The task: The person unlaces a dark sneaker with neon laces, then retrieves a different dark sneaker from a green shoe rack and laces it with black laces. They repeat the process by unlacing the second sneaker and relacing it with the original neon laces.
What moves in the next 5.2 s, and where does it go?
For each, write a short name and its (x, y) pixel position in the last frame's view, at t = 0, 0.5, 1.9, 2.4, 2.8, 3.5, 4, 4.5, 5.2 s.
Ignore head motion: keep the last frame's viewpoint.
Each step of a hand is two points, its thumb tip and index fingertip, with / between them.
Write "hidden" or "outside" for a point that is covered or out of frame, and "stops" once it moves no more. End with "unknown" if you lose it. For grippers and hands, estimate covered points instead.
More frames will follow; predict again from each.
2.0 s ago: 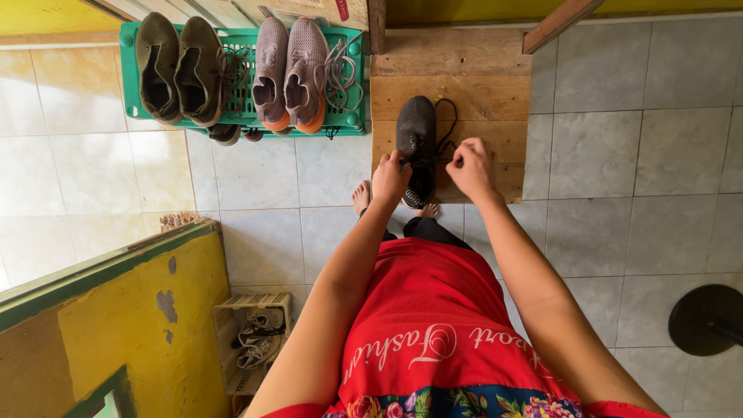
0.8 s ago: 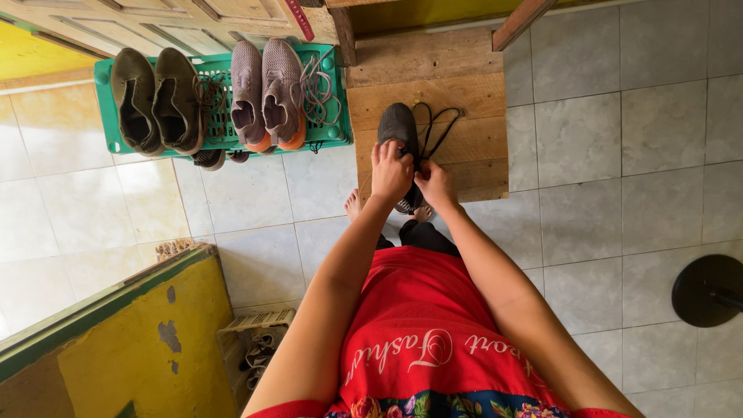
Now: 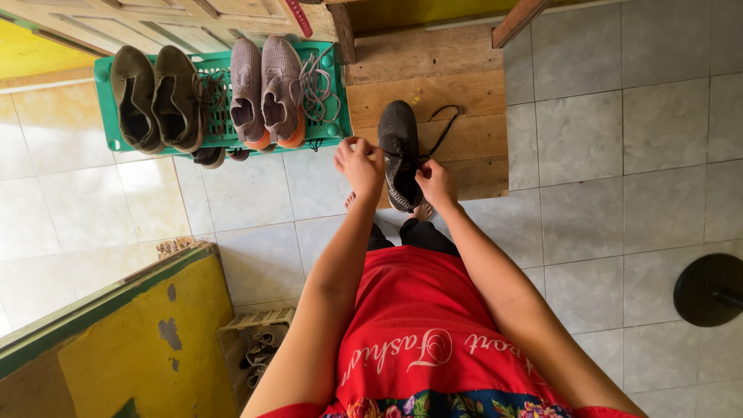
black shoelace: (416, 158) (420, 155) (410, 159) (407, 155) (404, 149) (386, 141) stops
left hand: (379, 151)/(374, 150) (410, 170)/(407, 163) (402, 166)/(402, 155) (392, 148)/(386, 143) (412, 165)/(408, 159) (414, 165)/(410, 160) (382, 149)/(371, 143) (402, 172)/(393, 152) (399, 170)/(392, 162)
right hand: (417, 171)/(423, 171) (417, 172)/(424, 170) (416, 167)/(425, 158) (418, 165)/(425, 159) (419, 165)/(425, 159) (420, 167)/(426, 161) (418, 166)/(424, 160) (409, 157)/(411, 152) (408, 160)/(411, 156)

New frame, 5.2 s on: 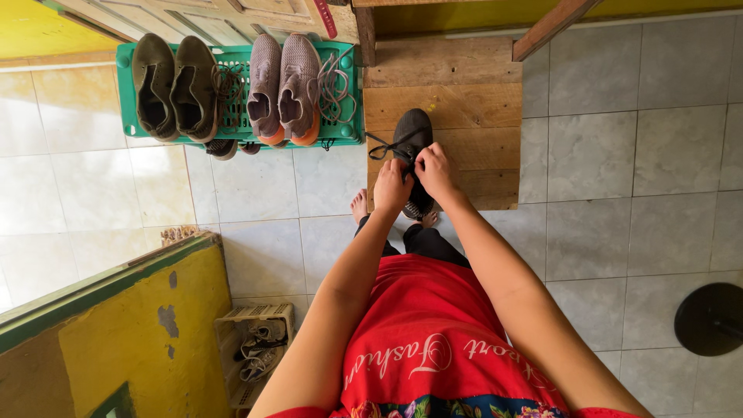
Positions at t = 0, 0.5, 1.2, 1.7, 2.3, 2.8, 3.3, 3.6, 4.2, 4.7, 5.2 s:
black shoelace: (395, 146) (394, 147) (396, 148) (398, 150) (398, 150) (413, 153) (414, 155) (411, 153) (432, 155) (430, 157) (441, 156)
right hand: (418, 165)/(421, 162) (418, 164)/(421, 160) (429, 161)/(434, 160) (420, 165)/(424, 161) (420, 168)/(424, 165) (455, 157)/(463, 151) (419, 166)/(423, 155) (424, 156)/(429, 154) (444, 148)/(450, 148) (434, 158)/(437, 156) (455, 150)/(461, 151)

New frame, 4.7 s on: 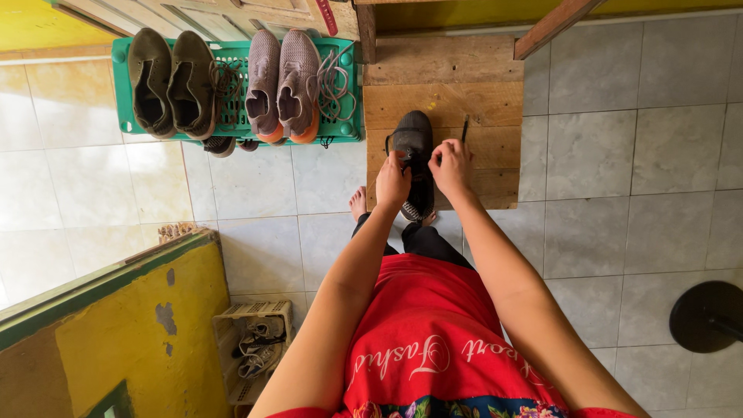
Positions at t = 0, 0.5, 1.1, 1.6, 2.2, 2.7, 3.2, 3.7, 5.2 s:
black shoelace: (430, 157) (441, 156) (433, 153) (451, 161) (454, 150) (447, 152) stops
left hand: (407, 169)/(401, 155) (409, 168)/(403, 163) (410, 167)/(404, 164) (408, 167)/(403, 164) (408, 166)/(403, 164) (412, 167)/(415, 155) (413, 169)/(416, 152) (417, 167)/(417, 161) (416, 163)/(414, 162)
right hand: (433, 158)/(436, 156) (455, 150)/(461, 151) (429, 158)/(429, 147) (476, 149)/(483, 151) (419, 168)/(423, 166) (421, 182)/(434, 170) (424, 180)/(430, 174) stops

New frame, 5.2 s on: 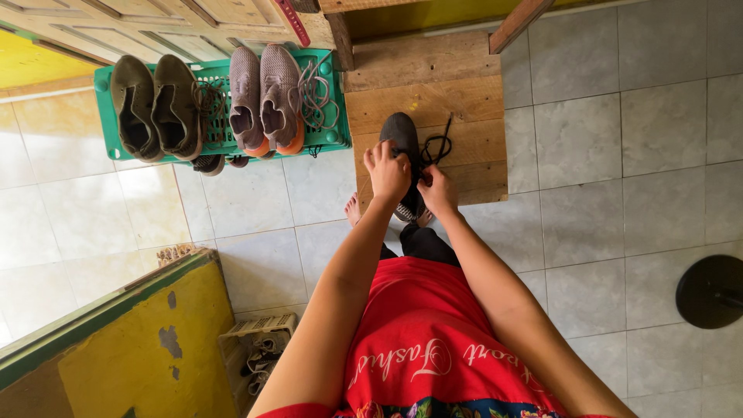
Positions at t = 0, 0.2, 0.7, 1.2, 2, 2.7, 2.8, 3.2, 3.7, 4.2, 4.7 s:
dark sneaker: (407, 159) (404, 167) (410, 161) (410, 161) (411, 160) (411, 170) (411, 170) (409, 174) (412, 175) (411, 172) (405, 176)
black shoelace: (434, 149) (431, 148) (431, 148) (429, 151) (430, 149) (400, 152) (399, 152) (403, 153) (397, 150) (386, 143) (383, 147)
left hand: (405, 163)/(403, 163) (387, 154)/(382, 153) (406, 163)/(403, 161) (410, 170)/(407, 165) (411, 170)/(408, 164) (408, 178)/(395, 168) (407, 179)/(401, 163) (404, 164)/(400, 163) (406, 167)/(402, 161) (407, 170)/(403, 159) (372, 153)/(365, 144)

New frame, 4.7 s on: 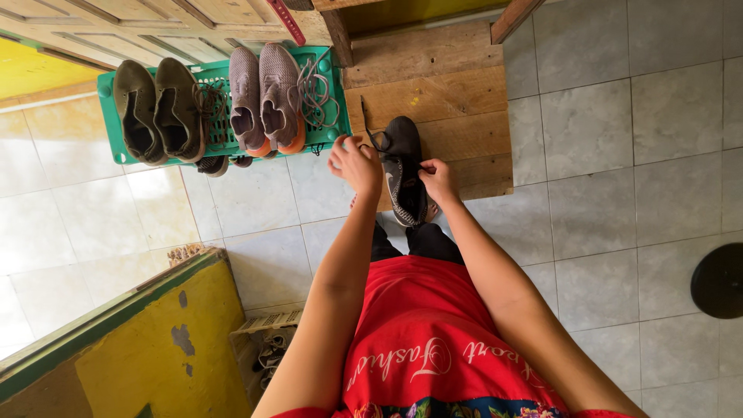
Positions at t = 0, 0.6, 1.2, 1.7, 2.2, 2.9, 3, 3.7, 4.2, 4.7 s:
black shoelace: (381, 143) (378, 138) (371, 136) (374, 134) (373, 136) (374, 135) (375, 135) (375, 139) (408, 157) (412, 148)
left hand: (369, 149)/(362, 140) (396, 153)/(391, 150) (402, 161)/(396, 154) (398, 155)/(389, 156) (400, 179)/(390, 172) (399, 178)/(390, 169) (399, 178)/(390, 169) stops
right hand: (420, 171)/(421, 167) (420, 171)/(422, 167) (419, 172)/(421, 168) (414, 167)/(415, 155) (415, 148)/(422, 145) (429, 144)/(433, 138) (409, 159)/(409, 150) (408, 160)/(410, 152) (452, 141)/(457, 136) (406, 163)/(407, 158)

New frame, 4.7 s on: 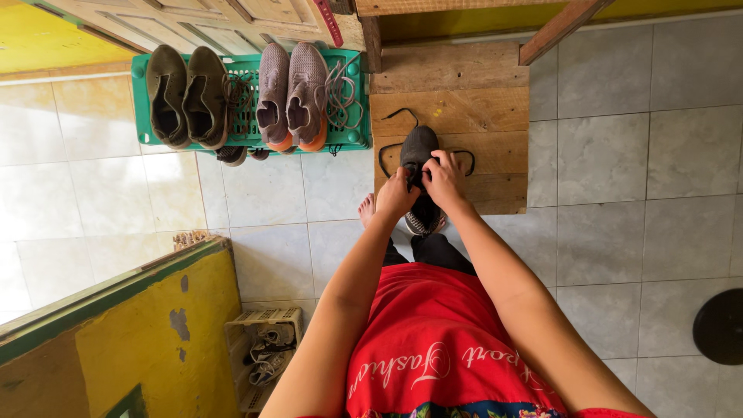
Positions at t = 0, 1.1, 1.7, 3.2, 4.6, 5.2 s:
black shoelace: (432, 160) (455, 150) (455, 152) (453, 158) (466, 167) (467, 162)
right hand: (424, 175)/(426, 170) (441, 172)/(444, 172) (433, 172)/(437, 169) (447, 171)/(452, 164) (479, 174)/(483, 171) (474, 168)/(478, 171)

